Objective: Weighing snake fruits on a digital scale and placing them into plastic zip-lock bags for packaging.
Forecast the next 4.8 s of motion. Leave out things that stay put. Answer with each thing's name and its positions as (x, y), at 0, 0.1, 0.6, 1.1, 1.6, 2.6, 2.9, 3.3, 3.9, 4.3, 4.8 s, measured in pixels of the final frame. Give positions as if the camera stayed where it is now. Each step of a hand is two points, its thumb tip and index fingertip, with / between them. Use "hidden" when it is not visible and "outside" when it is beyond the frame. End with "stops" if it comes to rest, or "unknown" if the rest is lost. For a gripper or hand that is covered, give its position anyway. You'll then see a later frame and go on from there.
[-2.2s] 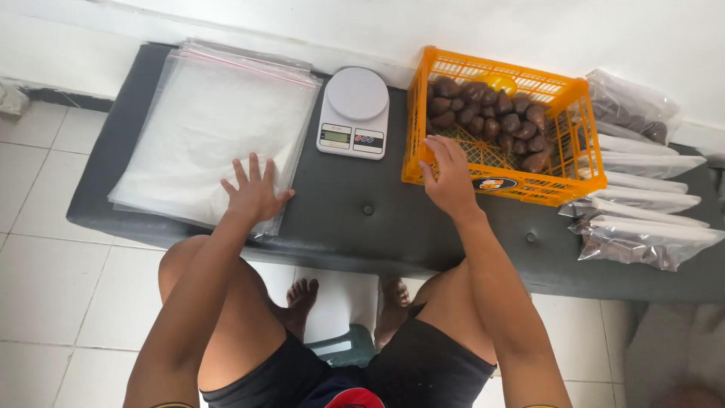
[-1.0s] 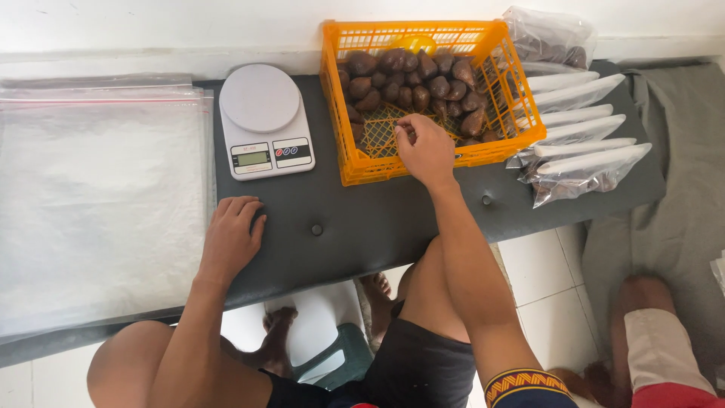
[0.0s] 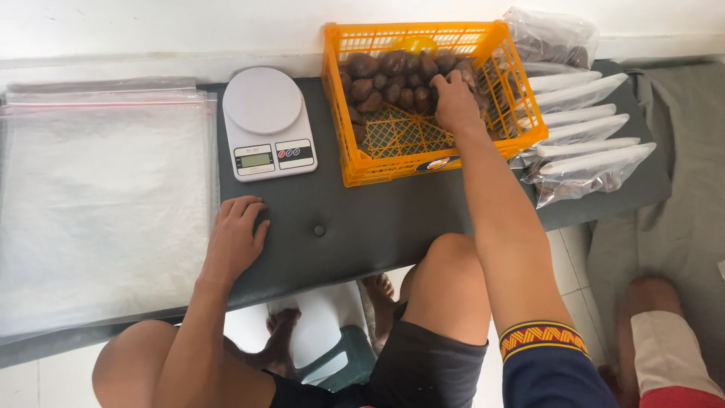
round brown snake fruit: (439, 85) (441, 85) (440, 85) (367, 114) (330, 151) (252, 71) stops
left hand: (265, 222)/(264, 207) (265, 221)/(262, 206) (264, 222)/(263, 205) (275, 217)/(274, 202) (339, 165)/(332, 134) (256, 84)/(249, 60) (254, 83)/(251, 57) (262, 102)/(252, 74) (237, 202)/(236, 188) (238, 212)/(239, 198) (353, 154)/(357, 140)
right hand: (446, 105)/(434, 86) (443, 104)/(437, 86) (452, 98)/(451, 68) (386, 115)/(375, 92) (346, 159)/(340, 129) (358, 132)/(354, 117) (358, 133)/(355, 120) (366, 129)/(363, 115) (356, 141)/(349, 125) (354, 147)/(351, 132) (364, 139)/(360, 124)

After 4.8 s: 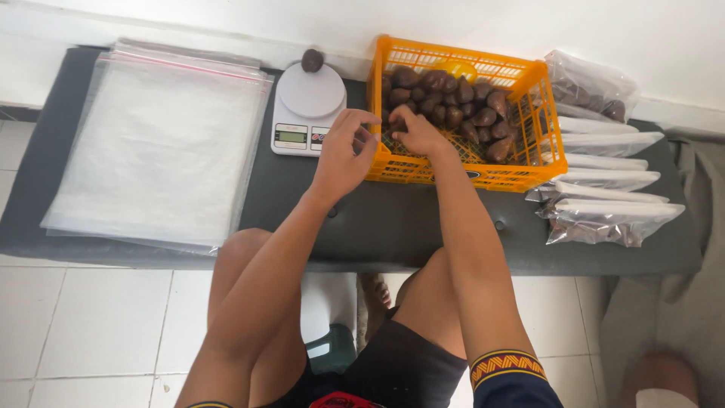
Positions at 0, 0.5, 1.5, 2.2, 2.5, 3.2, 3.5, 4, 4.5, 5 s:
pointed brown snake fruit: (398, 125) (401, 89) (345, 84) (335, 78) (326, 70) stops
clear zip-lock bag: (163, 150) (163, 150) (163, 150) (163, 150) (163, 150) (163, 150) (163, 150) (166, 143) (173, 136) (171, 139)
left hand: (376, 134)/(381, 122) (346, 121)/(350, 111) (321, 98)/(323, 96) (283, 81)/(288, 75) (277, 100)/(271, 95) (256, 180)/(243, 175) (257, 176)/(246, 172) (242, 178)/(234, 173) (249, 157)/(247, 160) (253, 172)/(243, 169)
right hand: (392, 137)/(391, 123) (401, 101)/(423, 74) (348, 96)/(350, 72) (341, 84)/(334, 66) (335, 78)/(331, 59) (439, 110)/(437, 104) (433, 113)/(430, 106) stops

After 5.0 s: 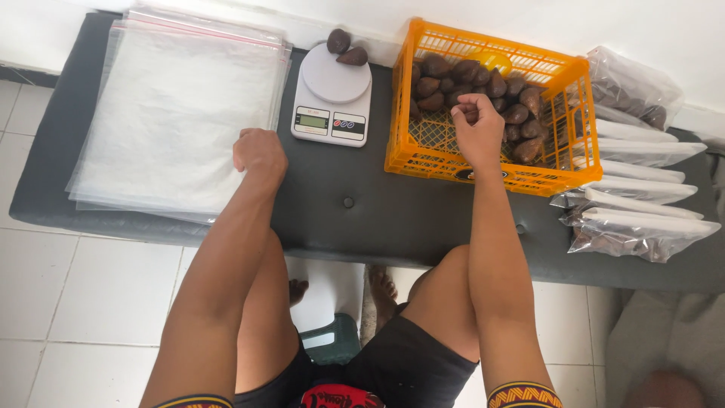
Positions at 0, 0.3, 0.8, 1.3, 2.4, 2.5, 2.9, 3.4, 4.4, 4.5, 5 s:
large brown snake fruit: (527, 151) (527, 151) (523, 153) (520, 155) (409, 100) (386, 105) (331, 86) (304, 68) (315, 54) stops
left hand: (267, 157)/(256, 153) (262, 159)/(251, 156) (332, 142)/(322, 141) (357, 133)/(354, 121) (388, 126)/(383, 87) (388, 124)/(384, 82) (326, 89)/(331, 78) (309, 77)/(303, 71) (306, 70)/(303, 37) (305, 70)/(298, 34) (345, 119)/(341, 85)
right hand: (457, 112)/(459, 102) (457, 112)/(459, 103) (513, 98)/(514, 93) (497, 159)/(518, 150) (424, 101)/(424, 80) (400, 106)/(402, 83) (399, 105)/(402, 88) (399, 108)/(400, 94) (399, 107)/(397, 94) (400, 107)/(398, 94) (434, 95)/(434, 84)

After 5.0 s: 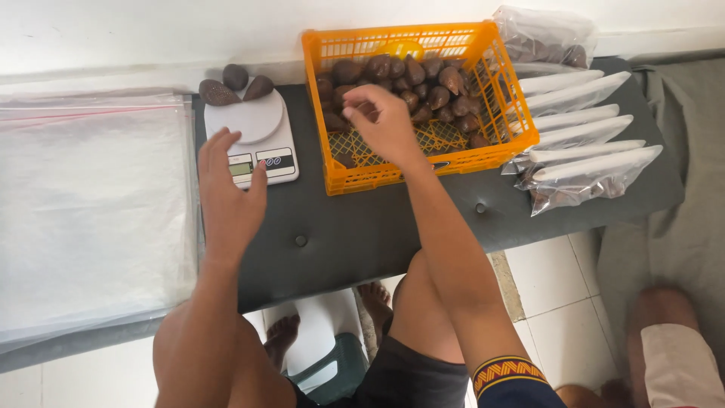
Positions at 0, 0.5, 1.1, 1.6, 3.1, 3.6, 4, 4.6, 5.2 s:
pointed brown snake fruit: (421, 114) (418, 114) (414, 121) (422, 107) (216, 135) (228, 114) (224, 113) stops
left hand: (258, 167)/(238, 135) (275, 179)/(269, 156) (270, 185)/(264, 163) (267, 181)/(262, 160) (218, 143)/(210, 128) (225, 123)/(213, 106) (227, 120)/(207, 103) (273, 161)/(272, 179) (277, 163)/(284, 159)
right hand: (346, 108)/(343, 97) (415, 126)/(411, 122) (410, 134)/(409, 127) (418, 110)/(414, 105) (331, 128)/(323, 127) (330, 128)/(323, 130) (328, 128)/(321, 134) (331, 129)/(324, 129) (414, 91)/(419, 73)

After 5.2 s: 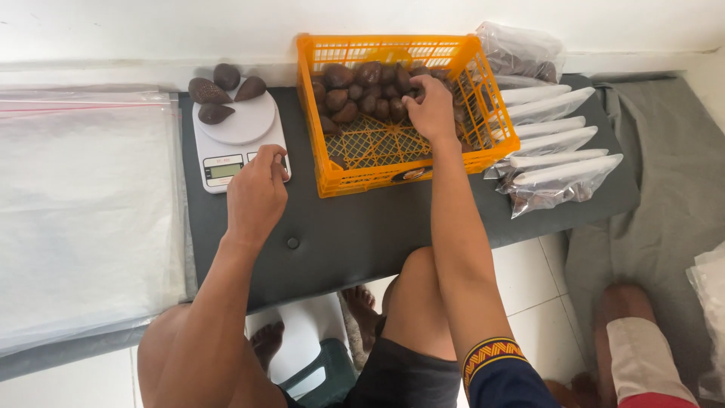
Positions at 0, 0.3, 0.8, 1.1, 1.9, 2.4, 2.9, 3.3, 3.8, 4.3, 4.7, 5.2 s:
pointed brown snake fruit: (424, 102) (423, 104) (420, 107) (423, 106) (343, 127) (276, 149) (275, 131) (252, 113) (247, 108) (252, 111) stops
clear zip-lock bag: (86, 218) (86, 218) (86, 218) (86, 218) (86, 218) (86, 218) (86, 218) (86, 218) (86, 218) (86, 218) (60, 212) (52, 215)
left hand: (276, 161)/(282, 157) (262, 162)/(274, 149) (272, 167)/(278, 150) (276, 169)/(279, 150) (301, 157)/(295, 134) (295, 157)/(268, 149) (264, 136)/(262, 136) (201, 140)/(203, 134) (196, 145)/(197, 132) (180, 160)/(172, 135) (177, 181)/(159, 177) (133, 183)/(131, 180)
right hand: (405, 96)/(411, 80) (416, 101)/(426, 85) (411, 116)/(419, 105) (424, 113)/(421, 112) (363, 127)/(358, 121) (299, 154)/(290, 128) (282, 143)/(275, 117) (256, 121)/(259, 102) (249, 116)/(259, 98) (328, 150)/(327, 161) (345, 147)/(343, 127) (350, 141)/(346, 127)

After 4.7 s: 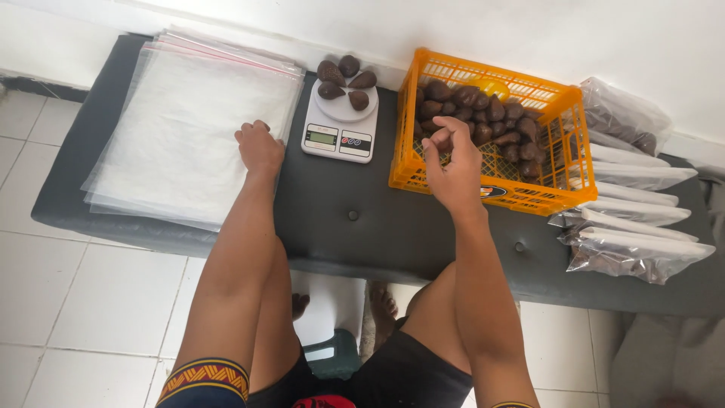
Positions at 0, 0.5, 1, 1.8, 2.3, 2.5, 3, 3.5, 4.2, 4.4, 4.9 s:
clear zip-lock bag: (193, 134) (189, 133) (170, 121) (267, 206) (323, 204) (300, 153) (284, 119) (196, 42) (240, 166) (247, 171) (255, 176)
left hand: (277, 141)/(265, 133) (249, 130)/(248, 127) (171, 109)/(221, 97) (388, 189)/(389, 143) (292, 87)/(310, 84) (181, 15)/(179, 7) (158, 55)/(117, 46) (45, 11)/outside (189, 209)/(179, 192) (187, 212)/(168, 198) (217, 222)/(213, 223)
right hand: (432, 138)/(437, 120) (438, 136)/(439, 121) (389, 149)/(395, 121) (375, 172)/(401, 189) (373, 180)/(371, 179) (400, 154)/(405, 155) (467, 101)/(475, 94) outside (342, 184)/(341, 177) (346, 187)/(348, 180) (352, 195)/(354, 190)

